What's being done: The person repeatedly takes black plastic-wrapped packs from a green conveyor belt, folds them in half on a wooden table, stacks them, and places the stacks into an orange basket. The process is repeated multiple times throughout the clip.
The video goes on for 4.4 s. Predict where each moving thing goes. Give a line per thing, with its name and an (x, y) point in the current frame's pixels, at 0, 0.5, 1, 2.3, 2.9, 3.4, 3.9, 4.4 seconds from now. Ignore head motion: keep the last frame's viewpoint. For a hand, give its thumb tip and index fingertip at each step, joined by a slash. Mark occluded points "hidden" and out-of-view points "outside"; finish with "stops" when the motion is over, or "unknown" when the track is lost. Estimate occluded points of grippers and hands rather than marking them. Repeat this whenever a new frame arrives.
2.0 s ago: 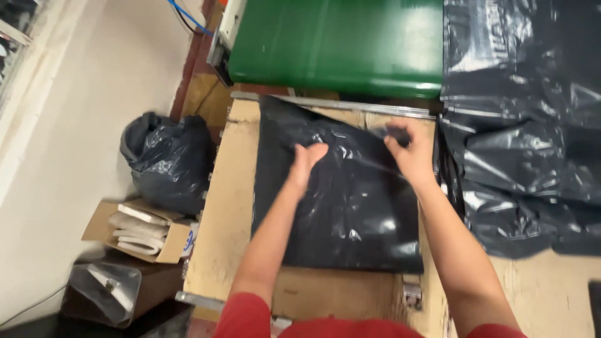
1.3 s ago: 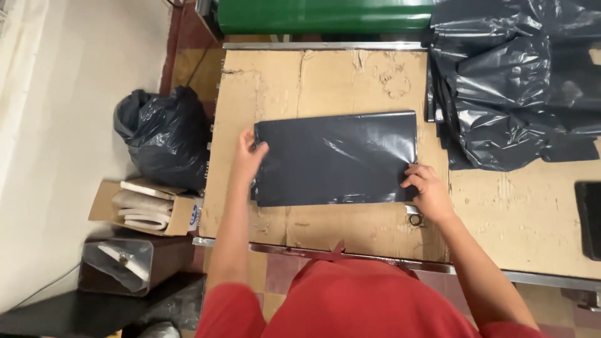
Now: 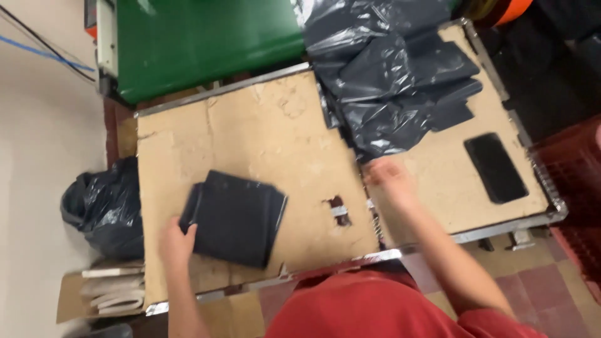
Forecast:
black plastic bag pack: (390, 70) (376, 55) (377, 63) (379, 157) (377, 165) (383, 175) (394, 178) (419, 186)
left hand: (197, 219)/(186, 217) (337, 99)/(328, 120) (339, 95)/(330, 98) (324, 240)/(305, 245) (333, 170)/(326, 169) (309, 249)/(315, 251) (330, 243)/(329, 242) (318, 208)/(326, 196)
right hand: (375, 165)/(371, 166) (482, 47)/(466, 62) (450, 80)/(445, 77) (462, 197)/(474, 198) (445, 164)/(449, 160) (480, 228)/(465, 226) (482, 220)/(494, 189) (533, 126)/(517, 119)

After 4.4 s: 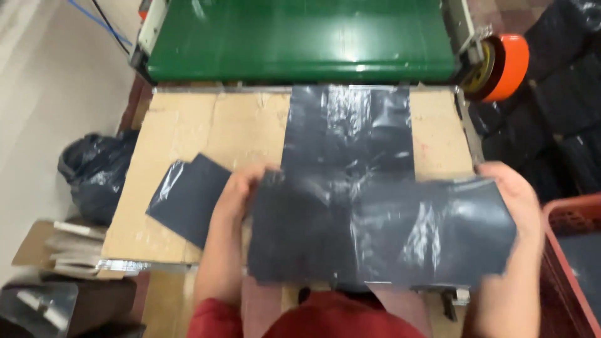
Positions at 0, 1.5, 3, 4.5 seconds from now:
black plastic bag pack: (366, 202) (345, 158) (346, 202) (376, 210)
left hand: (263, 185)/(278, 183) (290, 164)/(278, 160) (286, 170)/(281, 162) (338, 189)/(331, 197)
right hand: (482, 180)/(474, 173) (395, 183)/(412, 162) (393, 228)/(388, 225) (398, 246)/(395, 254)

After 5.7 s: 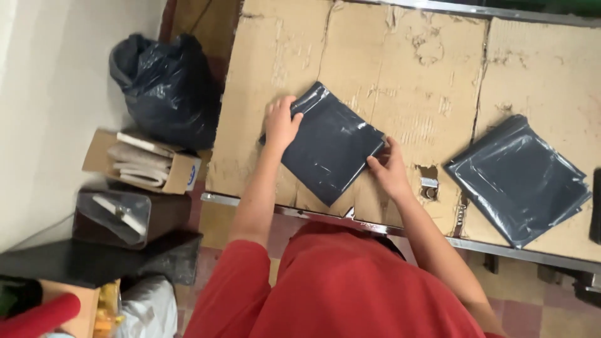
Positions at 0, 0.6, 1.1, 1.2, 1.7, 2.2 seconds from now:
black plastic bag pack: (325, 143) (513, 154) (525, 180) (522, 178) outside outside
left hand: (301, 112)/(295, 100) (455, 123)/(456, 93) (494, 143)/(489, 123) (491, 144)/(479, 127) outside outside
right hand: (368, 158)/(389, 139) (542, 182)/(556, 175) (552, 200)/(556, 201) (551, 199)/(557, 201) outside outside

